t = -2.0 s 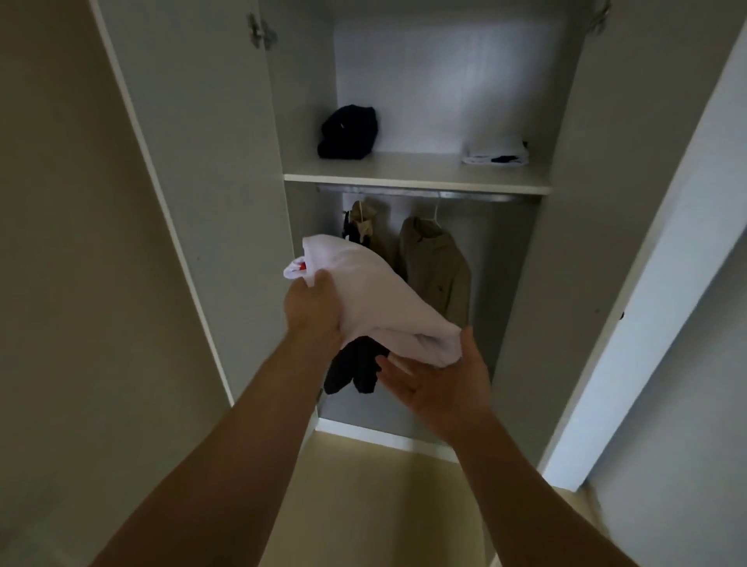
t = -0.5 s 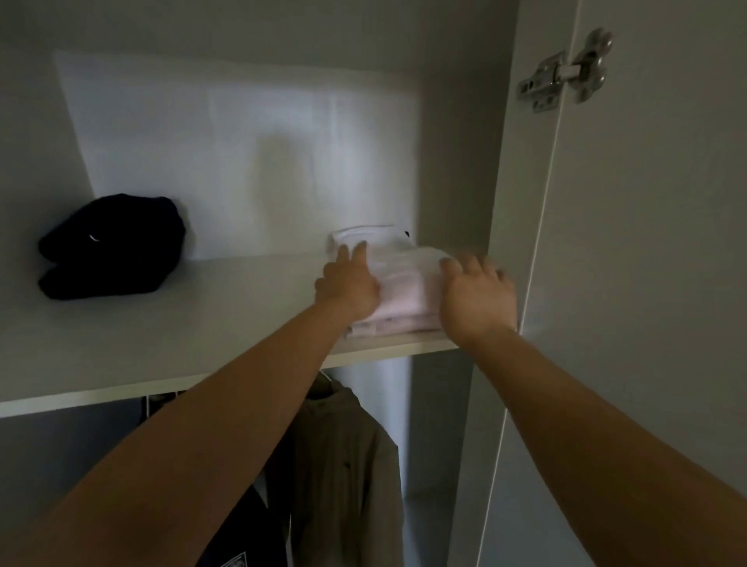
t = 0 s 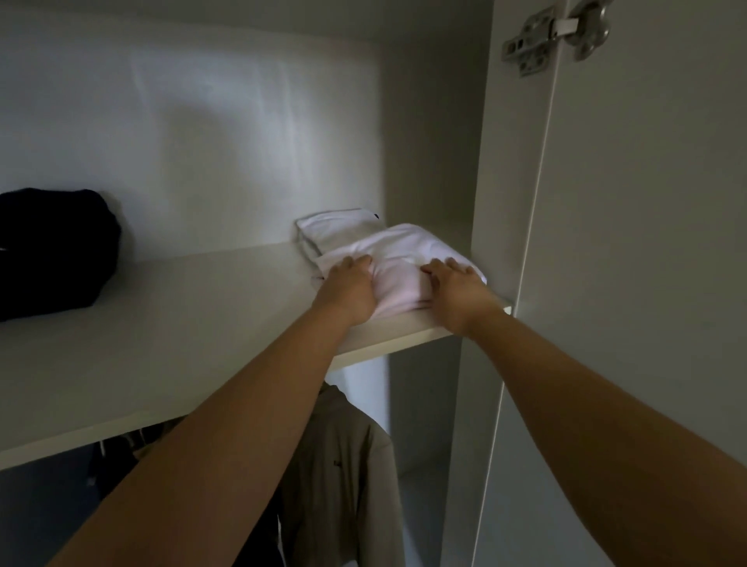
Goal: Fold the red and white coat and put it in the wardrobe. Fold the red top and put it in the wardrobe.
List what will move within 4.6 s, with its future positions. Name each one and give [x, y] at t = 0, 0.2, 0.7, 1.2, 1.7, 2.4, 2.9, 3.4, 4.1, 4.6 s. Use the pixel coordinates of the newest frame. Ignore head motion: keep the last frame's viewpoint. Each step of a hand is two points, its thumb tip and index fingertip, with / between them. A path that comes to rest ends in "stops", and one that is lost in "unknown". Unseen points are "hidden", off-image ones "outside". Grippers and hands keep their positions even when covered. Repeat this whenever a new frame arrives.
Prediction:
left hand: [363, 284]/[363, 273] [377, 270]/[381, 250] outside unknown
right hand: [439, 289]/[424, 270] [460, 267]/[450, 259] outside unknown

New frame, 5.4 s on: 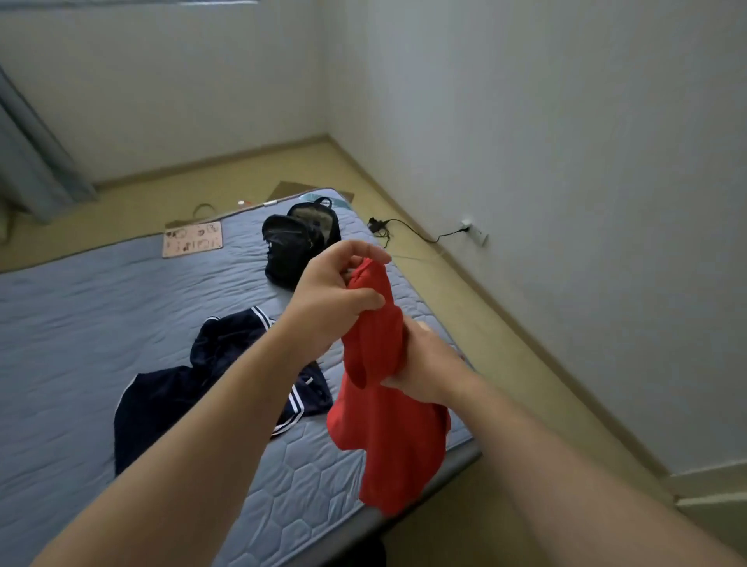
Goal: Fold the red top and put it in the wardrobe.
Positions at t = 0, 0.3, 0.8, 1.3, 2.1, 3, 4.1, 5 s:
red polo shirt: [388, 403] [420, 361] [494, 329] [508, 316] [479, 374] [517, 359] [485, 325] [478, 417]
left hand: [382, 307]/[390, 263] [445, 233]/[448, 198] [469, 339]/[484, 317] [484, 261]/[496, 254] [464, 305]/[497, 283] [524, 327]/[523, 313] [408, 240]/[397, 246] [385, 397]/[384, 414]
right hand: [376, 371]/[380, 327] [470, 304]/[467, 309] [571, 227]/[539, 223] [633, 216]/[584, 211] [530, 274]/[553, 289] [626, 265]/[649, 266] [649, 310]/[636, 300] [643, 406]/[649, 409]

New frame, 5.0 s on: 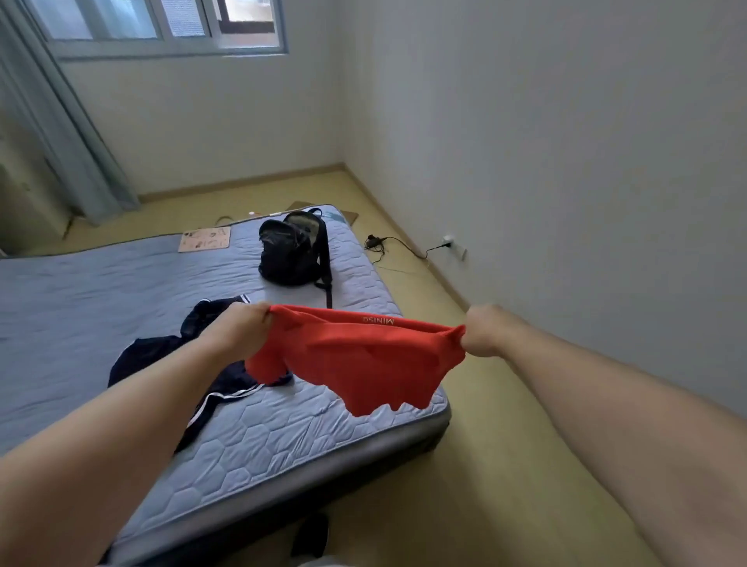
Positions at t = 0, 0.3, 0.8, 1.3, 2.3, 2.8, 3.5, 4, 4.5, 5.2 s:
red polo shirt: [364, 358] [371, 402] [350, 387] [349, 371] [344, 347] [346, 345] [345, 345] [337, 358] [341, 346] [337, 358]
left hand: [269, 315]/[265, 325] [261, 351]/[246, 376] [279, 338]/[272, 352] [294, 329]/[284, 344] [382, 338]/[377, 337] [396, 337]/[379, 324] [350, 351]/[347, 349] [290, 340]/[287, 357] [326, 325]/[327, 321] [284, 358]/[280, 359]
right hand: [468, 338]/[472, 340] [456, 351]/[466, 349] [403, 320]/[411, 321] [376, 319]/[388, 321] [388, 324]/[391, 323] [402, 307]/[400, 308] [352, 334]/[350, 327] [339, 342]/[335, 341] [330, 314]/[324, 329] [312, 346]/[313, 348]

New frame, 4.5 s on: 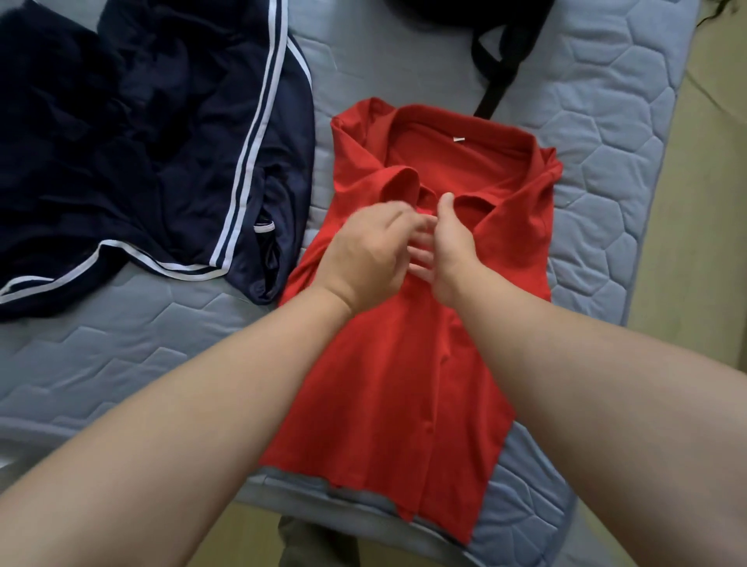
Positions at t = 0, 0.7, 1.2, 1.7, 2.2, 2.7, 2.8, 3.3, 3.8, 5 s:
red polo shirt: [409, 316] [396, 304] [404, 293] [412, 300] [411, 295] [411, 303] [415, 288] [397, 363] [389, 363] [387, 372]
left hand: [400, 243]/[415, 229] [286, 236]/[279, 232] [350, 127]/[322, 126] [337, 162]/[336, 153] [324, 128]/[342, 114] [321, 134]/[325, 112] [309, 125]/[304, 99] [265, 365]/[259, 353] [277, 446]/[284, 393] [313, 266]/[301, 267]
right hand: [443, 193]/[407, 218] [361, 240]/[360, 246] [477, 172]/[498, 162] [549, 153]/[555, 177] [578, 160]/[577, 158] [568, 159]/[562, 140] [588, 135]/[578, 122] [517, 393]/[519, 381] [476, 494]/[463, 464] [529, 311]/[522, 319]

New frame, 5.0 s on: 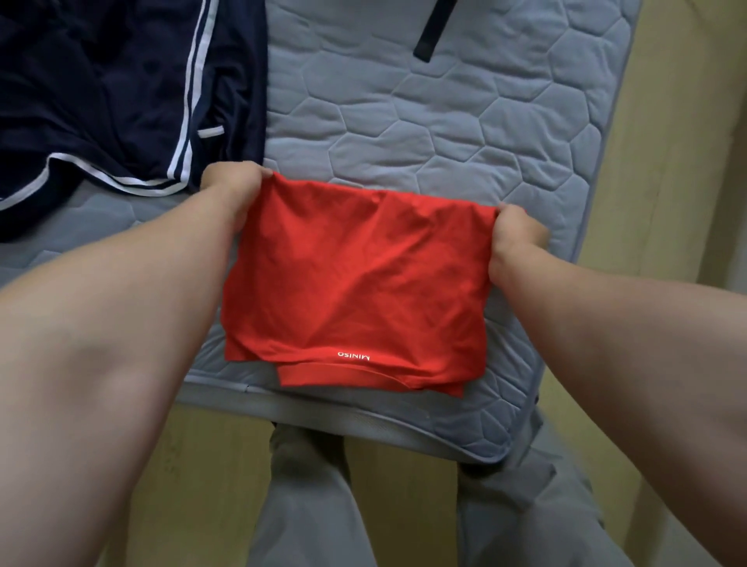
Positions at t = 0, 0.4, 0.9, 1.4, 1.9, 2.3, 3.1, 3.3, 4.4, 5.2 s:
red polo shirt: [360, 281] [400, 224] [402, 201] [405, 199] [399, 202] [400, 203] [400, 207] [401, 203] [401, 207] [410, 231]
left hand: [278, 175]/[267, 181] [273, 122]/[271, 128] [263, 93]/[264, 100] [297, 270]/[277, 285] [287, 275]/[284, 282] [310, 286]/[289, 289] [297, 128]/[298, 108] [321, 129]/[308, 86] [314, 152]/[293, 127] [272, 243]/[277, 240]
right hand: [496, 210]/[490, 222] [564, 95]/[549, 111] [551, 86]/[538, 91] [525, 229]/[537, 252] [524, 261]/[520, 278] [519, 265]/[535, 265] [505, 122]/[499, 111] [488, 117]/[488, 82] [485, 146]/[508, 119] [554, 229]/[546, 217]

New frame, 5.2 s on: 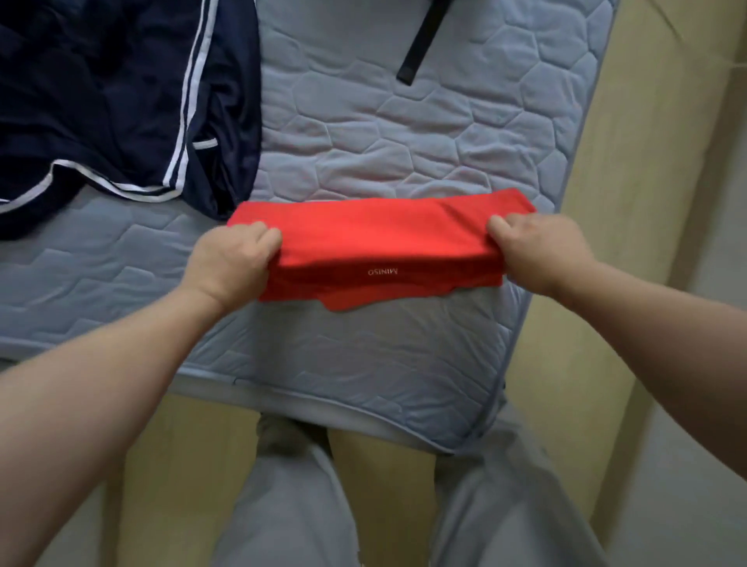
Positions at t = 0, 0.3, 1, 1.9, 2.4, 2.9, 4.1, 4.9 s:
red polo shirt: [383, 246] [383, 267] [386, 267] [380, 264] [387, 264] [329, 189] [364, 252] [327, 269]
left hand: [258, 252]/[262, 250] [283, 301]/[285, 299] [282, 247]/[289, 233] [342, 276]/[326, 233] [291, 254]/[288, 221] [208, 261]/[217, 252] [362, 266]/[357, 252] unknown
right hand: [513, 247]/[507, 236] [488, 289]/[484, 285] [469, 195]/[486, 216] [406, 246]/[417, 210] [468, 244]/[471, 217] [485, 170]/[479, 145] [437, 192]/[456, 206] [337, 262]/[358, 237]

